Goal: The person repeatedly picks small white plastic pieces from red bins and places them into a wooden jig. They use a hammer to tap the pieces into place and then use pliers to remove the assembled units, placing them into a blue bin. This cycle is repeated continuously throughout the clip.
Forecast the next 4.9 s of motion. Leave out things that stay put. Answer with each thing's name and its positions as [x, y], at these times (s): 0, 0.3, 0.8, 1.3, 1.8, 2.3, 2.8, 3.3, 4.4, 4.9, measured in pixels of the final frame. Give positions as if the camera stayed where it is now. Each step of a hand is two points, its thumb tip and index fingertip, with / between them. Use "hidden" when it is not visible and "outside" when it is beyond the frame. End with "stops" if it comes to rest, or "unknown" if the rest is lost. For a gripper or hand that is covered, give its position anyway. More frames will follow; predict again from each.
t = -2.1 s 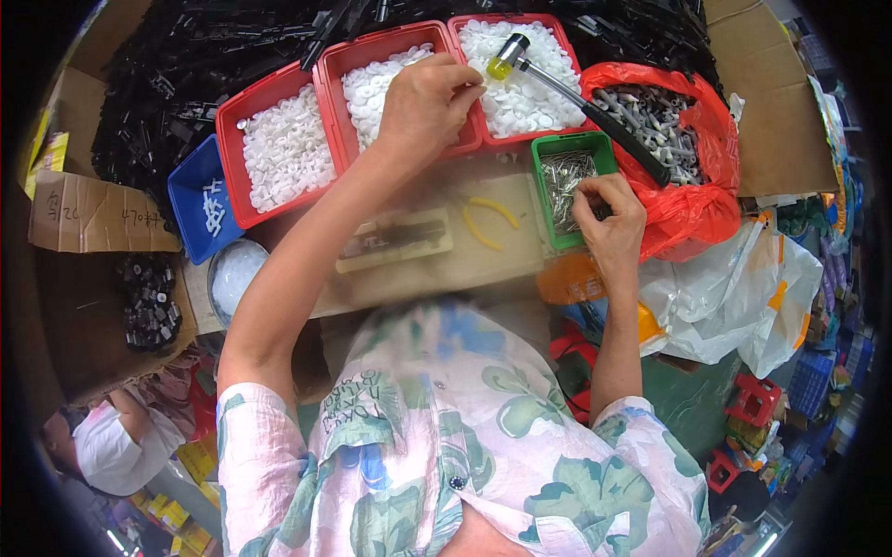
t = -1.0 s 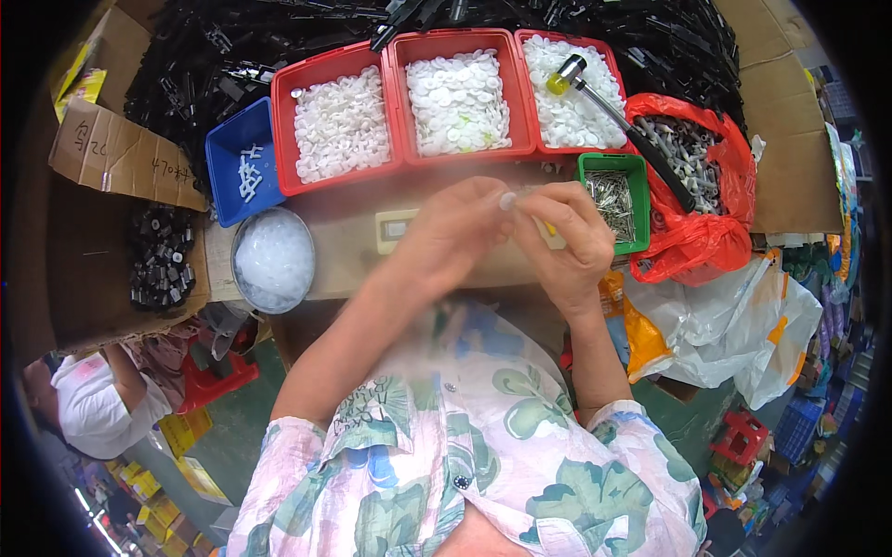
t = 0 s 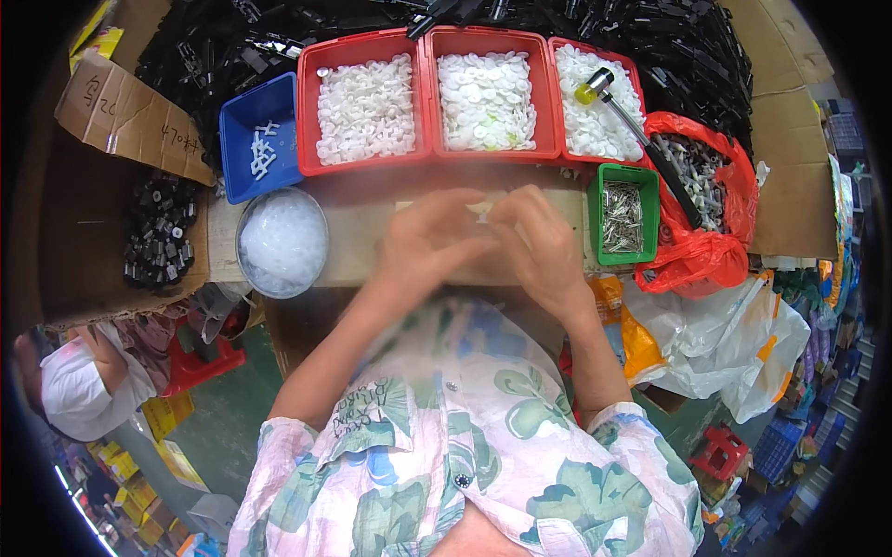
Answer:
left hand: [487, 246]/[481, 205] [448, 258]/[449, 236] [446, 255]/[457, 234] [437, 255]/[451, 232] [442, 253]/[454, 232] [450, 259]/[459, 234] [271, 149]/[279, 132] [273, 133]/[270, 122] [276, 192]/[273, 185] [283, 205]/[281, 195]
right hand: [498, 226]/[500, 218] [475, 223]/[477, 218] [471, 227]/[469, 220] [469, 234]/[461, 222] [683, 191]/[684, 183] [708, 210]/[705, 179] [707, 190]/[707, 183] [714, 193]/[714, 185] [709, 188]/[709, 176] [739, 183]/[741, 167]

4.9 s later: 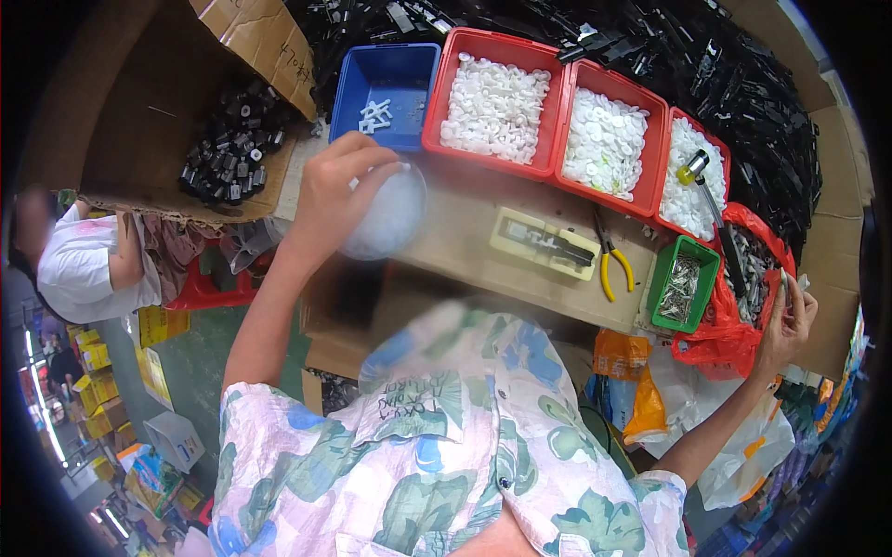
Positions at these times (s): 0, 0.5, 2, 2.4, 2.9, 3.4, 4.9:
small white plastic shaft: [403, 167] [494, 211] [554, 246] [555, 246] [551, 242] hidden hidden
grey metal blade piece: hidden [643, 252] [581, 253] [579, 255] [573, 250] [571, 251] hidden
left hand: [391, 168]/[391, 157] [482, 207]/[487, 202] [546, 242]/[553, 239] [547, 256]/[550, 238] [536, 254]/[547, 227] [544, 256]/[556, 242] [567, 212]/[570, 202]
right hand: [783, 287]/[789, 274] [644, 260]/[653, 242] [594, 259]/[595, 247] [596, 260]/[596, 249] [592, 256]/[590, 248] [586, 259]/[586, 252] [599, 221]/[604, 197]

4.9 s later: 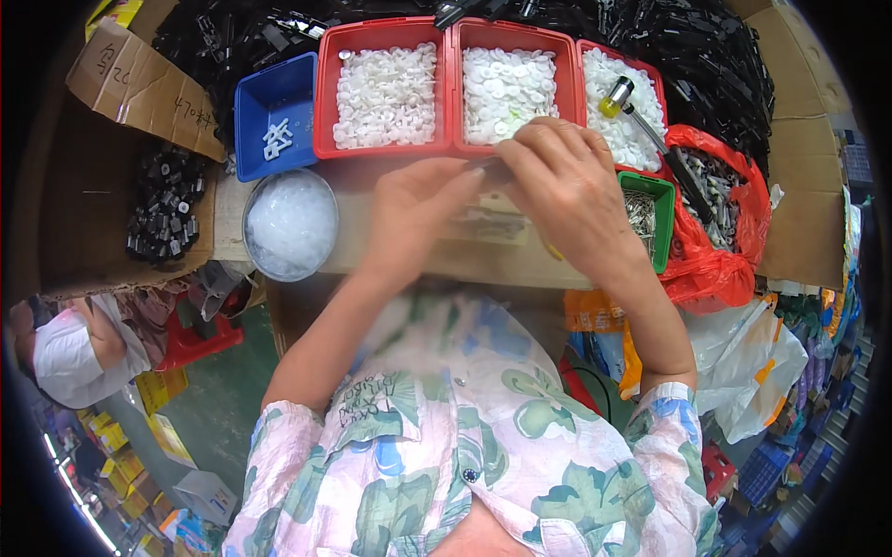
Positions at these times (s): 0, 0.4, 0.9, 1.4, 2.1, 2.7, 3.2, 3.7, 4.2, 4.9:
small hammer with yellow face and black handle: [666, 152] [666, 152] [666, 152] [666, 152] [629, 194] [559, 262] [571, 268] [518, 249] [508, 247] [582, 273]
black plastic casing cover: [488, 167] [468, 210] [449, 215] [490, 220] stops
left hand: [476, 181]/[479, 170] [417, 180]/[420, 167] [413, 193]/[414, 178] [464, 245]/[466, 216] [466, 235]/[470, 222] [464, 248]/[473, 223] [464, 245]/[472, 222] [478, 261]/[487, 237] [473, 270]/[485, 244] [464, 245]/[471, 229]
right hand: [515, 180]/[511, 154] [493, 230]/[494, 197] [468, 232]/[470, 204] [606, 156]/[620, 127] [625, 191]/[628, 181] [573, 256]/[575, 228] [562, 257]/[568, 232] [514, 241]/[509, 194] [500, 242]/[495, 204] [585, 258]/[590, 232]

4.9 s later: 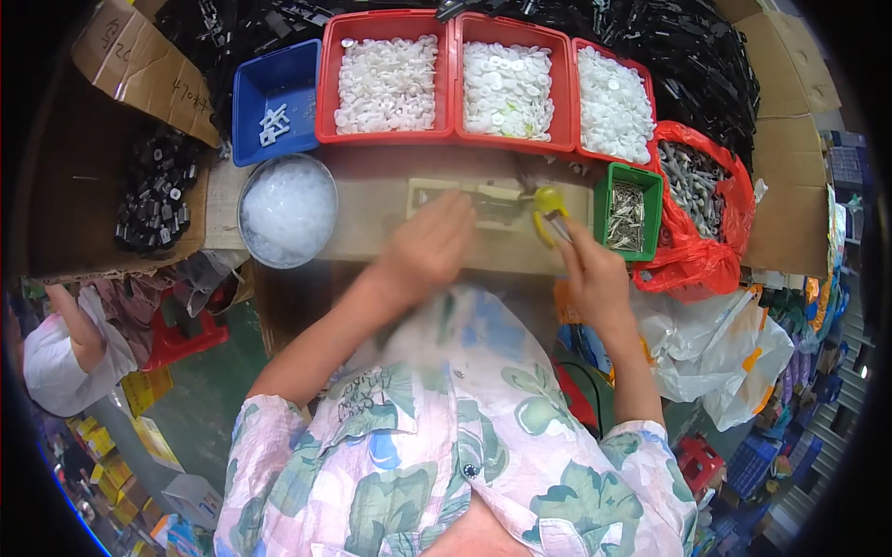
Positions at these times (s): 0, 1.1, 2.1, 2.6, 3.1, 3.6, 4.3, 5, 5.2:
small hammer with yellow face and black handle: [577, 255] [666, 153] stops
yellow-handled pliers: [541, 206] [541, 206] [538, 223] [535, 256] [540, 261] [540, 280] [549, 205] hidden hidden
black plastic casing half: [484, 207] [451, 174] [467, 206] [476, 227] [483, 227] [439, 298] hidden hidden hidden
black plastic casing cover: [486, 206] [455, 171] [469, 205] [477, 225] [484, 226] [438, 298] hidden hidden hidden
left hand: [459, 232]/[467, 215] [452, 201]/[443, 157] [471, 221]/[465, 203] [483, 238]/[487, 248] [493, 243]/[475, 236] [482, 249]/[483, 287] [278, 284]/[267, 274] [282, 263]/[276, 258] [278, 264]/[272, 255]
right hand: [577, 243]/[582, 218] [611, 196]/[617, 187] [551, 249]/[541, 228] [532, 267]/[535, 260] [538, 274]/[541, 267] [539, 290]/[538, 280] [560, 229]/[566, 212] [320, 142]/[326, 140] [320, 136]/[331, 140]

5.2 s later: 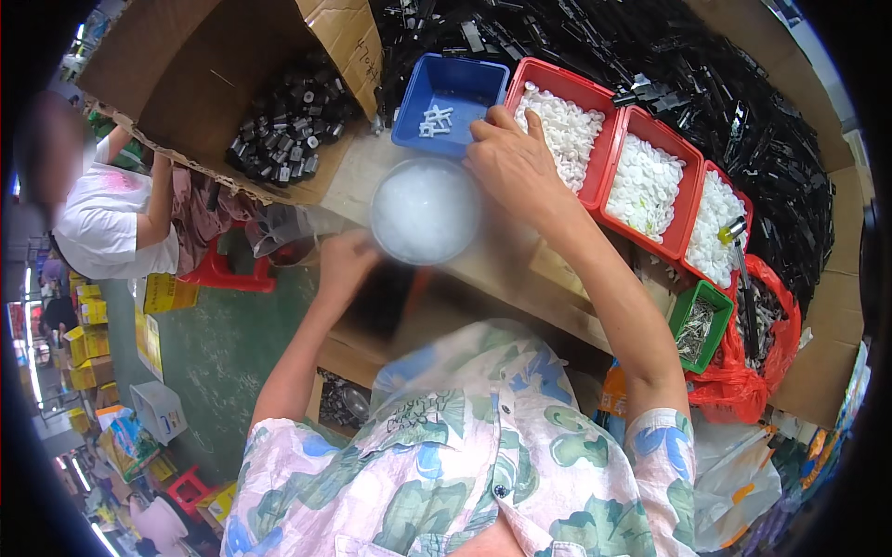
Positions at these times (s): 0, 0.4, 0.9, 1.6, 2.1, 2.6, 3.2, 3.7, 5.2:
black plastic casing half: hidden hidden hidden [356, 160] [542, 230] [594, 268] [565, 261] [570, 265] hidden
small metal motor: hidden hidden hidden hidden hidden hidden [335, 144] [426, 194] [555, 249]
left hand: [380, 252]/[376, 241] [395, 262]/[384, 262] [390, 243]/[381, 243] [337, 198]/[334, 191] [491, 266]/[499, 253] [339, 139]/[343, 129] [333, 150]/[332, 137] [412, 186]/[427, 175] [541, 251]/[538, 229]
right hand: [479, 159]/[486, 166] [479, 142]/[480, 143] [467, 150]/[477, 140] [581, 215]/[580, 200] [534, 255]/[540, 230] [608, 298]/[609, 283] [587, 291]/[583, 279] [573, 276]/[579, 261] [559, 266]/[571, 245]

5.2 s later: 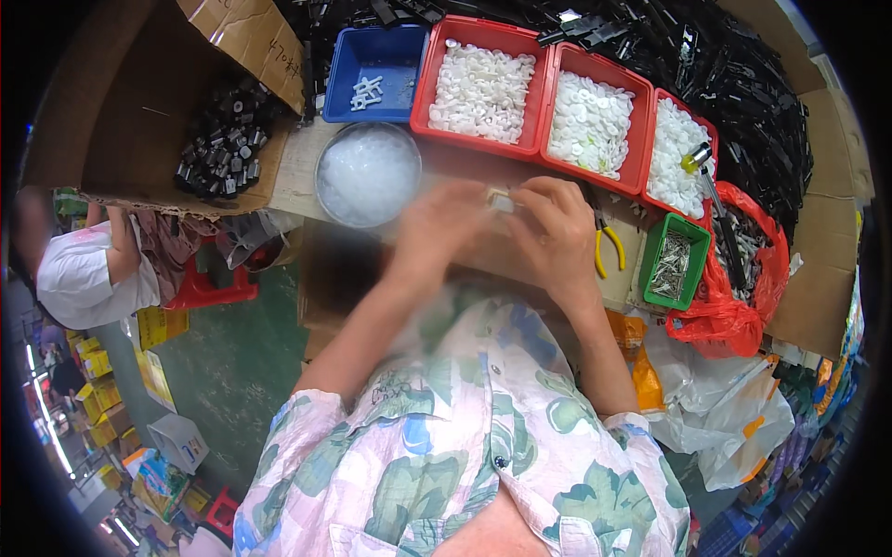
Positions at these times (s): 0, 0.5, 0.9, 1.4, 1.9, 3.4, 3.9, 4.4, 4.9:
small white plastic gear: hidden hidden hidden hidden hidden hidden [497, 108] [560, 220] [564, 226]
thin metal pin: hidden hidden hidden hidden hidden hidden [675, 249] [575, 226] hidden
left hand: [487, 208]/[482, 186] [504, 205]/[497, 195] [504, 206]/[499, 198] [504, 208]/[499, 200] [509, 211]/[504, 201] [447, 103]/[443, 95] [494, 116]/[490, 110] [552, 203]/[553, 206] [554, 221]/[551, 219]
right hand: [509, 220]/[518, 197] [513, 223]/[519, 203] [515, 224]/[517, 206] [515, 224]/[516, 205] [516, 224]/[517, 201] [671, 262]/[678, 262] [675, 254]/[677, 251] [577, 232]/[583, 232] [573, 234]/[579, 233]

